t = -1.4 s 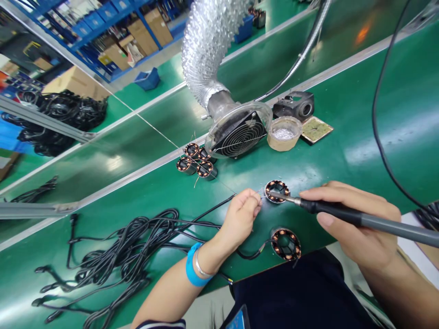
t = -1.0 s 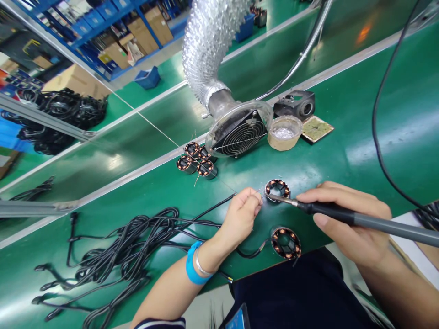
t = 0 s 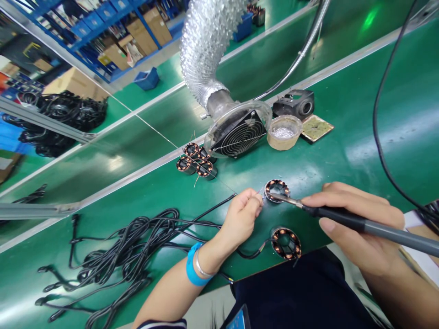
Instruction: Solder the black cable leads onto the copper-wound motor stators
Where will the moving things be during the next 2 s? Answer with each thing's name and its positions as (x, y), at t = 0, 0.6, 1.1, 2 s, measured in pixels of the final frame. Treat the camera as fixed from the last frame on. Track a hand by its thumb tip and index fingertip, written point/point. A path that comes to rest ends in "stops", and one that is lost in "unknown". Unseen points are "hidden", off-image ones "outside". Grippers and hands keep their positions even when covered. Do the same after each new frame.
soldering iron: (357, 223) (336, 160) (293, 198) (284, 194)
right hand: (320, 215)/(307, 205) (309, 155)/(305, 138) (274, 195)/(267, 190) (264, 194)/(257, 183)

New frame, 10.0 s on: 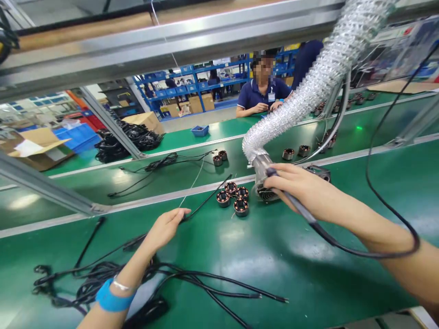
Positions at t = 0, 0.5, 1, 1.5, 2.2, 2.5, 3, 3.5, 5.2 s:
soldering iron: (292, 198) (324, 220) (325, 231) (302, 247) (327, 259) (323, 265) (322, 269) (323, 270) hidden
copper-wound motor stator: (241, 207) (241, 207) (242, 209) (268, 255) (265, 230) stops
copper-wound motor stator: (242, 194) (242, 194) (243, 197) (276, 235) (307, 256) (302, 262) (300, 263) (298, 260) (303, 260)
bundled black cable: (137, 241) (137, 241) (137, 241) (137, 241) (137, 241) (137, 241) (137, 241) (137, 241) (155, 240)
left hand: (186, 209)/(190, 212) (224, 200)/(224, 191) (245, 204)/(244, 201) (267, 270)/(259, 239) (271, 249)/(268, 240) (284, 264)/(282, 271) (291, 268)/(286, 280) (302, 279)/(291, 290) (209, 196)/(206, 194)
right hand: (277, 188)/(266, 189) (306, 214)/(302, 214) (311, 226)/(306, 227) (286, 250)/(282, 237) (309, 266)/(304, 244) (308, 274)/(302, 252) (308, 275)/(302, 256) (303, 270)/(301, 251) unknown

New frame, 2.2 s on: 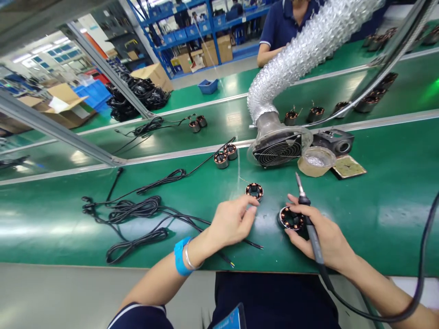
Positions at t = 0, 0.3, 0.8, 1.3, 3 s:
soldering iron: (309, 224) (303, 228) (301, 231) (301, 231) hidden
copper-wound motor stator: (292, 219) (285, 223) (283, 224) (282, 221) (288, 222)
left hand: (255, 208)/(256, 201) (265, 222)/(263, 227) (269, 226)/(263, 233) (277, 235)/(266, 241) (206, 157)/(204, 155)
right hand: (289, 227)/(289, 209) (286, 233)/(285, 214) (286, 233)/(284, 218) (282, 229)/(284, 214) unknown

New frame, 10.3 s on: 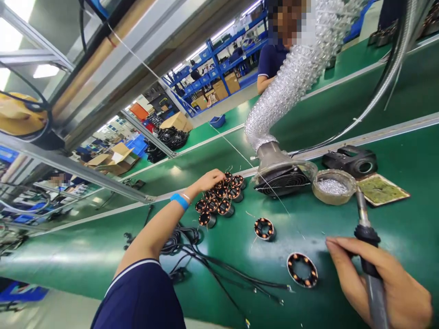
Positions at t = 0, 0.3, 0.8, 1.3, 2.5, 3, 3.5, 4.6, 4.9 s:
soldering iron: (371, 265) (361, 270) (364, 297) (367, 327) (319, 284) (311, 303) (315, 281) (353, 299) (349, 299)
copper-wound motor stator: (302, 270) (302, 270) (302, 270) (302, 270) (302, 270) (302, 270) (294, 270) (280, 263) (280, 263)
bundled black cable: (180, 233) (158, 249) (171, 251) (137, 271) (170, 244) (169, 244) (169, 243) (177, 238) (178, 238)
left hand: (226, 175)/(225, 180) (233, 197)/(234, 195) (262, 296)/(268, 294) (206, 255)/(207, 253) (282, 260)/(285, 273) (276, 257)/(274, 265) (280, 263)/(276, 271) (277, 248)/(276, 256) (276, 247)/(276, 255)
right hand: (332, 243)/(336, 241) (318, 244)/(323, 243) unknown

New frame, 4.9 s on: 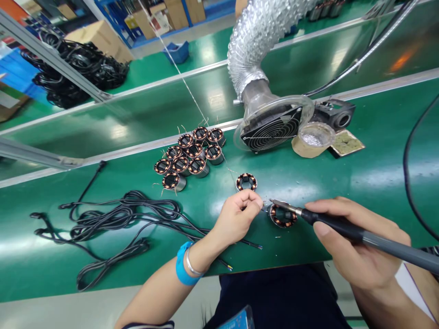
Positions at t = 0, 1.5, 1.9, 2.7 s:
soldering iron: (351, 233) (353, 239) (297, 220) (301, 226)
left hand: (261, 200)/(260, 208) (263, 200)/(261, 209) (269, 204)/(262, 214) (262, 204)/(258, 213)
right hand: (314, 220)/(310, 209) (319, 225)/(315, 206) (275, 204)/(263, 203) (278, 207)/(270, 203)

